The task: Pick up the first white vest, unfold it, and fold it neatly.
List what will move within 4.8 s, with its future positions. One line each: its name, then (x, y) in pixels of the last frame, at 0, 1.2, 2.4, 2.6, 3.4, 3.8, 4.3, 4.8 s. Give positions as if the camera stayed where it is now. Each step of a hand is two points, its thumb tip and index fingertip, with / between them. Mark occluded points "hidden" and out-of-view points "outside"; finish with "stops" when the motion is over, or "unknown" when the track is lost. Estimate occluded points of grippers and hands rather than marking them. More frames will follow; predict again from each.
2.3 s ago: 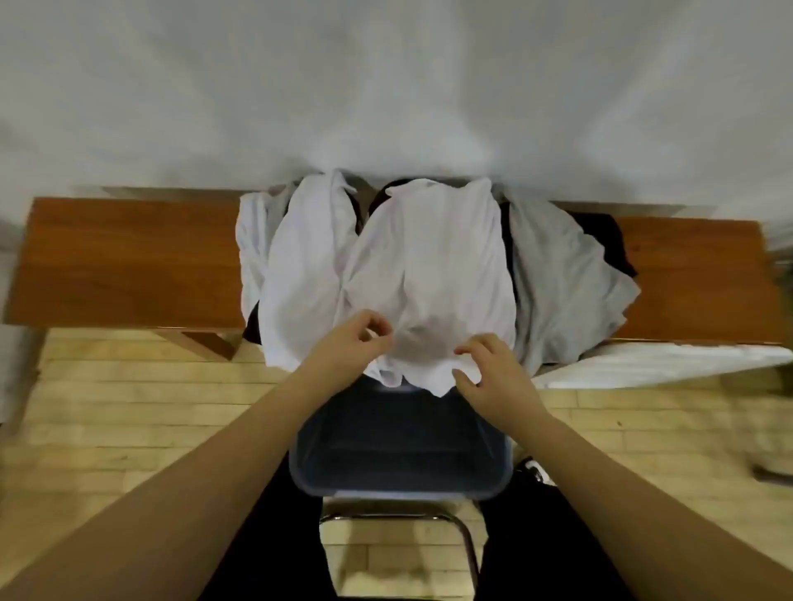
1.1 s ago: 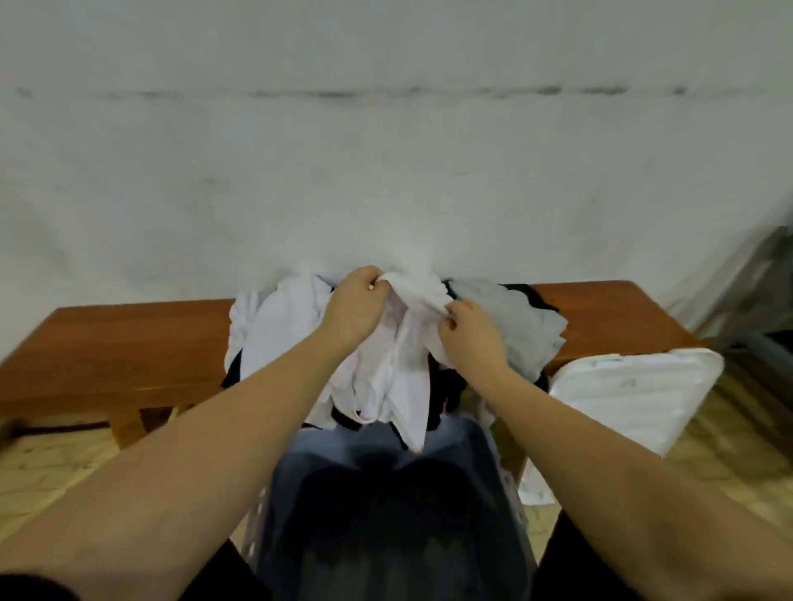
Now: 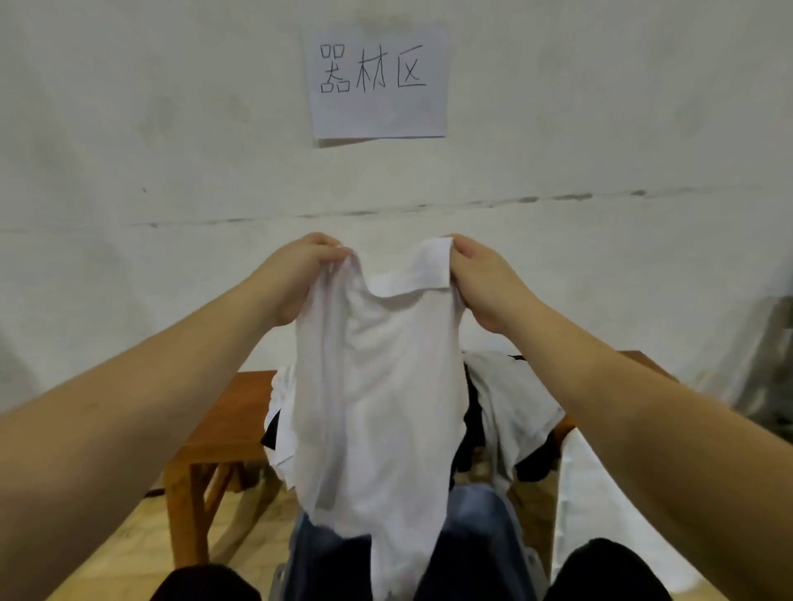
white vest: (382, 397) (369, 424) (421, 392) (419, 394) (371, 415) (380, 435) (401, 421) (385, 416)
left hand: (353, 254)/(347, 258) (309, 281)/(310, 289) (343, 336)/(361, 338) (363, 306)/(373, 308) (345, 288)/(350, 283) (315, 307)/(332, 276) (319, 279)/(326, 278) (316, 265)/(325, 273)
right hand: (435, 247)/(417, 252) (455, 436)/(451, 432) (491, 304)/(477, 305) (482, 334)/(467, 336) (413, 366)/(421, 380) (469, 297)/(461, 279) (458, 253)/(462, 260) (446, 259)/(445, 265)

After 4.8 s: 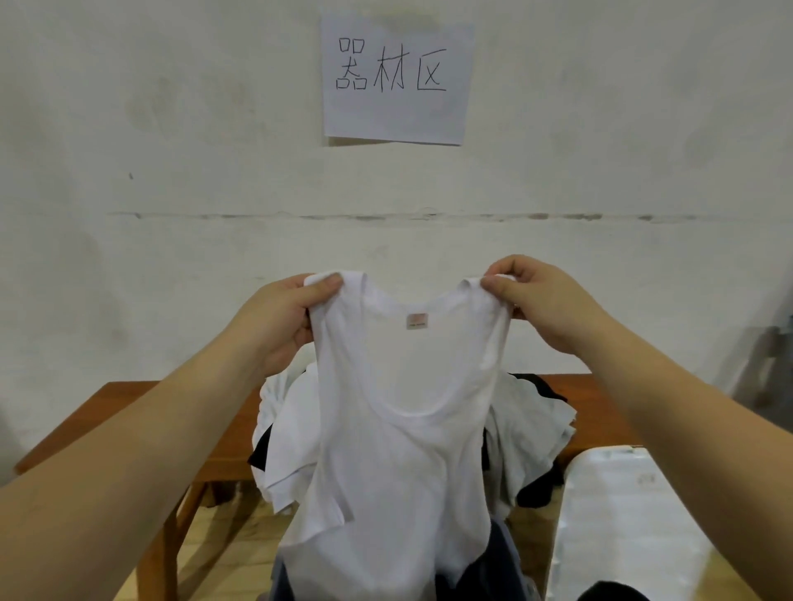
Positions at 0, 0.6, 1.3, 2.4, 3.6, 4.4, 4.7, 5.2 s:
white vest: (403, 446) (400, 453) (386, 442) (402, 495) (403, 470) (395, 458) (393, 447) (399, 425)
left hand: (340, 277)/(349, 286) (404, 284)/(416, 287) (375, 273)/(383, 271) (397, 441)/(387, 429) (288, 341)/(294, 349) (255, 383)/(266, 364) (255, 353)/(244, 364) (236, 331)/(248, 337)
right hand: (483, 279)/(482, 285) (408, 252)/(413, 241) (422, 479)/(443, 490) (421, 381)/(410, 372) (548, 369)/(541, 370) (536, 382)/(528, 368) (541, 372)/(543, 382) (559, 334)/(541, 335)

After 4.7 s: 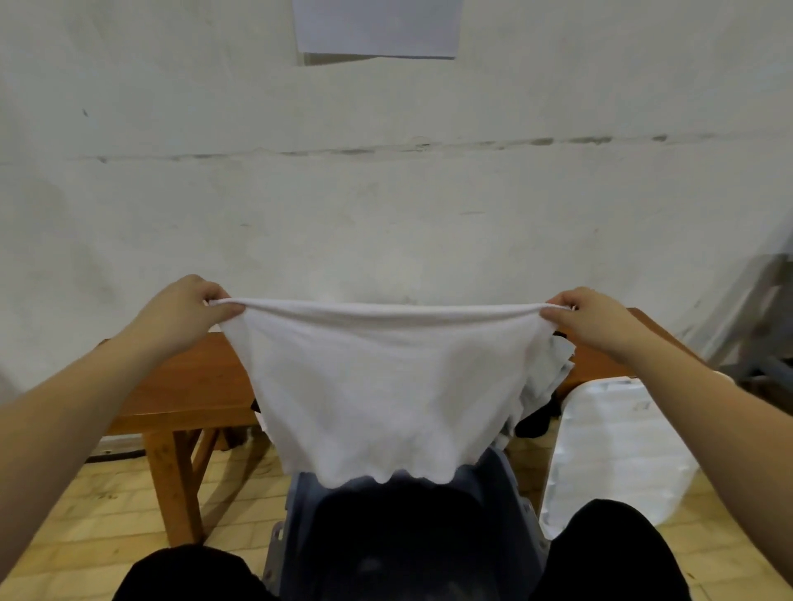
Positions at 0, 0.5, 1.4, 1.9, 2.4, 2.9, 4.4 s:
white vest: (390, 387) (396, 366) (381, 339) (389, 336) (420, 331) (377, 342) (424, 309)
left hand: (241, 300)/(231, 312) (219, 278)/(232, 284) (390, 152)/(378, 169) (415, 167)/(408, 196) (354, 305)/(345, 310) (327, 251)/(336, 248) (380, 214)/(383, 213)
right hand: (542, 306)/(544, 317) (562, 266)/(543, 268) (380, 184)/(387, 180) (382, 188)/(403, 187) (429, 187)/(446, 185) (469, 274)/(488, 270) (480, 216)/(483, 221)

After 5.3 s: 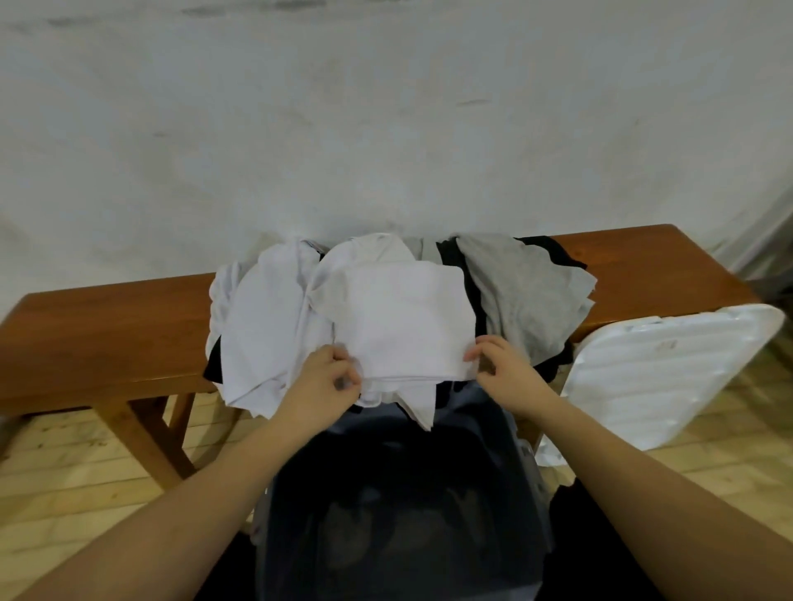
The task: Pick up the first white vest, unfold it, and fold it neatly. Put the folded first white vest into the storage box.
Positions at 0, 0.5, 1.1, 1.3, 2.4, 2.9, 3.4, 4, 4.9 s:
white vest: (406, 322) (413, 326) (421, 352) (410, 397) (354, 483) (359, 518) stops
white vest: (353, 263) (353, 263) (353, 263) (353, 263) (353, 263) (353, 263) (353, 263) (353, 263) (360, 303)
left hand: (355, 386)/(360, 384) (365, 338)/(354, 342) (369, 364)/(378, 348) (361, 416)/(376, 402) (318, 510)/(317, 517) (323, 563)/(311, 565) (341, 528)/(339, 538) (372, 449)/(373, 460) (360, 330)/(364, 302)
right hand: (480, 369)/(467, 360) (454, 347)/(456, 351) (479, 335)/(474, 344) (475, 389)/(467, 398) (399, 502)/(406, 501) (407, 559)/(423, 552) (398, 528)/(400, 536) (416, 445)/(412, 452) (382, 352)/(393, 314)

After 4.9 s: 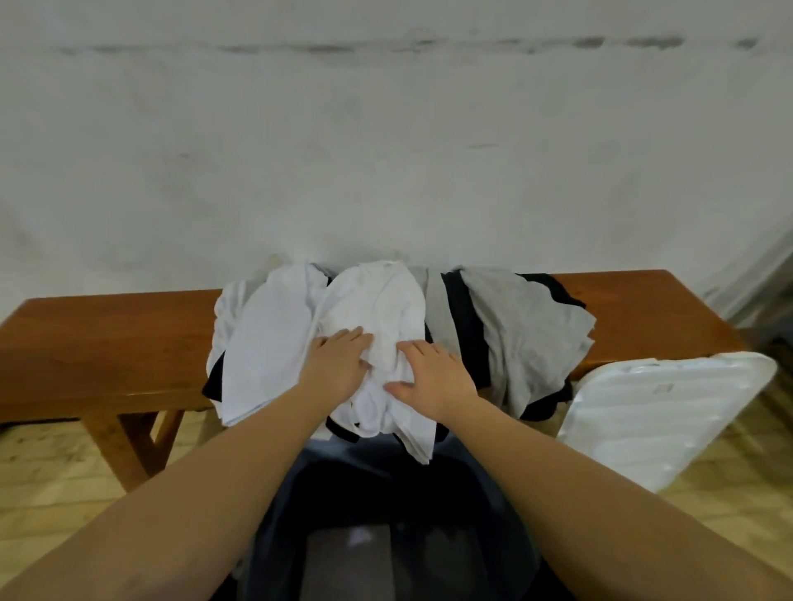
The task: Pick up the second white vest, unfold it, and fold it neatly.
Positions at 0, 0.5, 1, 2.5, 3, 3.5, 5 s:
white vest: (378, 328) (373, 338) (358, 376) (339, 373) (367, 366) (350, 301) (417, 393)
left hand: (365, 355)/(370, 328) (363, 347)/(363, 336) (364, 248)/(366, 268) (282, 12)/outside (376, 83)/(371, 82) outside (337, 172)/(309, 184)
right hand: (386, 378)/(399, 341) (373, 362)/(396, 350) (398, 276)/(391, 283) (428, 61)/(445, 59) (441, 242)/(414, 201) (390, 442)/(389, 383) outside

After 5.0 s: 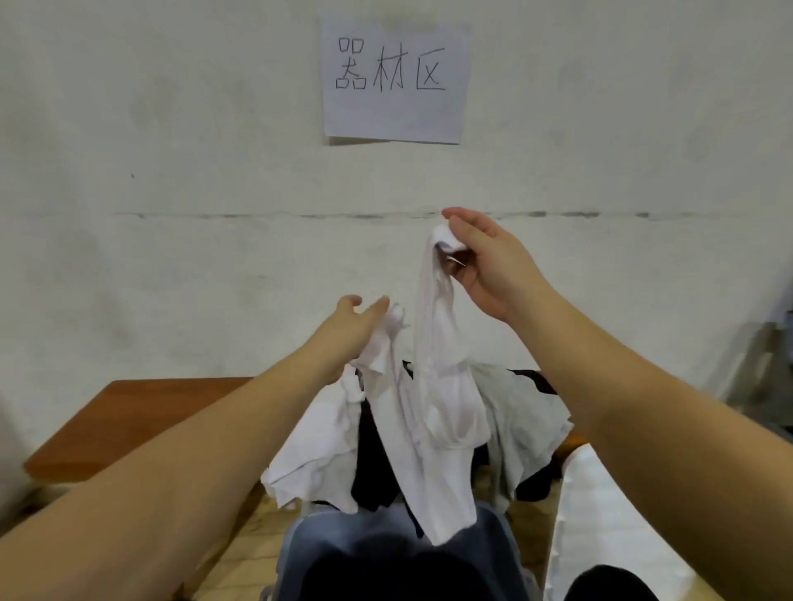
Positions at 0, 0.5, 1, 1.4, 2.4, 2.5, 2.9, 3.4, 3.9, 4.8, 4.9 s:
white vest: (431, 403) (405, 374) (387, 348) (395, 337) (420, 392) (420, 397) (419, 404) (411, 417) (399, 450) (378, 446) (373, 448)
left hand: (386, 296)/(365, 300) (369, 313)/(354, 322) (302, 150)/(321, 156) (269, 85)/(277, 64) (333, 192)/(327, 186) (322, 199)/(317, 199) (328, 227)/(325, 236) (388, 236)/(392, 238) (397, 281)/(406, 284) (336, 261)/(347, 266) (330, 262)/(344, 267)
right hand: (450, 224)/(442, 216) (467, 174)/(465, 152) (491, 167)/(495, 129) (516, 90)/(504, 113) (493, 179)/(481, 196) (495, 187)/(483, 200) (494, 220)/(487, 224) (431, 235)/(439, 243) (404, 273)/(409, 284) (421, 468)/(429, 467) (425, 463)/(433, 464)

